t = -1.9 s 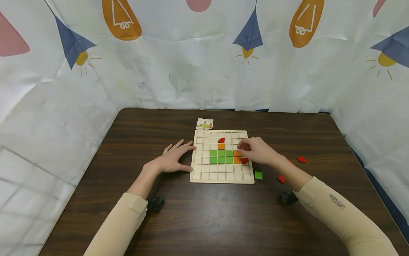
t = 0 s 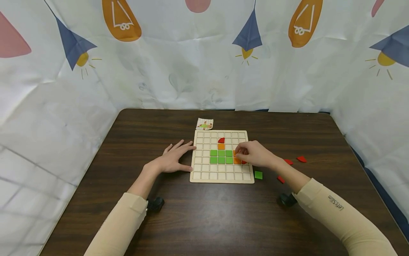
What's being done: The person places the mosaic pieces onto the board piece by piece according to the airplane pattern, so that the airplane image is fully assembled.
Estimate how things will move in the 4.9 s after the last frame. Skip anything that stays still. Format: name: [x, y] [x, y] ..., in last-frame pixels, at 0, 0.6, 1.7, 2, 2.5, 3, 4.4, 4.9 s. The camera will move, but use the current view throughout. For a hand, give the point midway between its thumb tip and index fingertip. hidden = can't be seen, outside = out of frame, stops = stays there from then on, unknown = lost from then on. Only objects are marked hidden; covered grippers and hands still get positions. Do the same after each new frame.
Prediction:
green square tile: [258, 175] [258, 175] [258, 175] [258, 175] [258, 171] [257, 167] [241, 158] [232, 157]
right hand: [231, 156] [235, 158] [255, 175] [255, 179] [255, 174] [255, 170] [239, 160] [229, 160]

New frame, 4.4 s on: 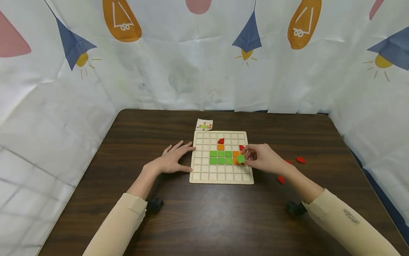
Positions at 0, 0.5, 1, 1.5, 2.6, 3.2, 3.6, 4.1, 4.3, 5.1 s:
green square tile: [241, 159] [232, 158] [228, 158] [221, 159] [212, 160] [208, 161] stops
right hand: [238, 161] [228, 160] [224, 160] [217, 161] [207, 163] [203, 163] [201, 162] [200, 162] [204, 162] [225, 164]

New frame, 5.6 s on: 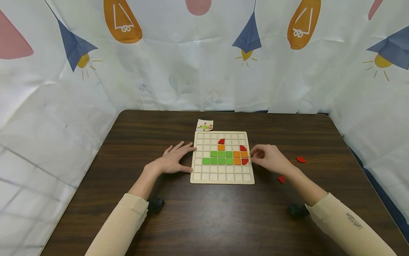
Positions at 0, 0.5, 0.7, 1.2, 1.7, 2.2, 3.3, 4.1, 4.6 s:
red quarter-circle tile: [287, 163] [287, 163] [287, 163] [287, 163] [286, 163] [284, 164] [282, 156] [268, 153] [260, 152]
right hand: [246, 159] [265, 154] [272, 154] [284, 162] [282, 167] [280, 167] [279, 158] [264, 154] [256, 152]

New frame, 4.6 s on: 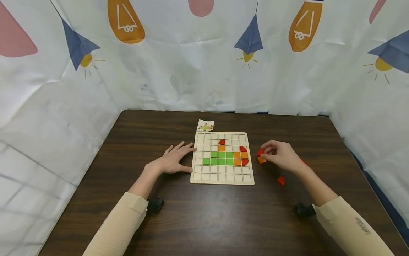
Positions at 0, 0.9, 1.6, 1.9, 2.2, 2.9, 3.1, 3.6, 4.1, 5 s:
red quarter-circle tile: [260, 153] [248, 151] [240, 154] [236, 154] [234, 155] [229, 155] [227, 155] [223, 157] [215, 157] [208, 153]
right hand: [257, 153] [243, 153] [235, 155] [231, 156] [228, 157] [224, 157] [222, 157] [217, 159] [208, 159] [201, 155]

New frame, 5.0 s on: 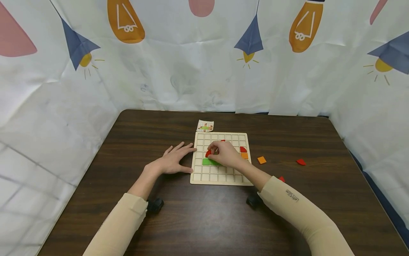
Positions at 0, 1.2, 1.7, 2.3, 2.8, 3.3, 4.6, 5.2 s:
right hand: [201, 155] [203, 159] [202, 159] [206, 159] [217, 162] [232, 158] [269, 168] [277, 181]

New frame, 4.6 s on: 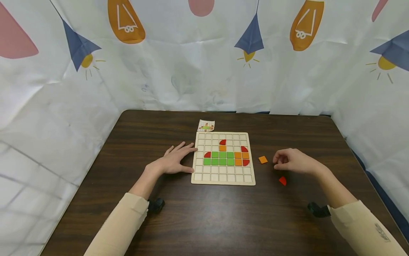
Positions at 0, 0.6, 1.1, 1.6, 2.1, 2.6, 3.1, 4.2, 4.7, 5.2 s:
red quarter-circle tile: [282, 181] [283, 180] [276, 176] [272, 171] [270, 171] [267, 169] [267, 168] [261, 167] [258, 168] [253, 169]
right hand: [270, 167] [279, 180] [273, 177] [269, 172] [266, 172] [265, 171] [265, 170] [257, 169] [254, 170] [249, 172]

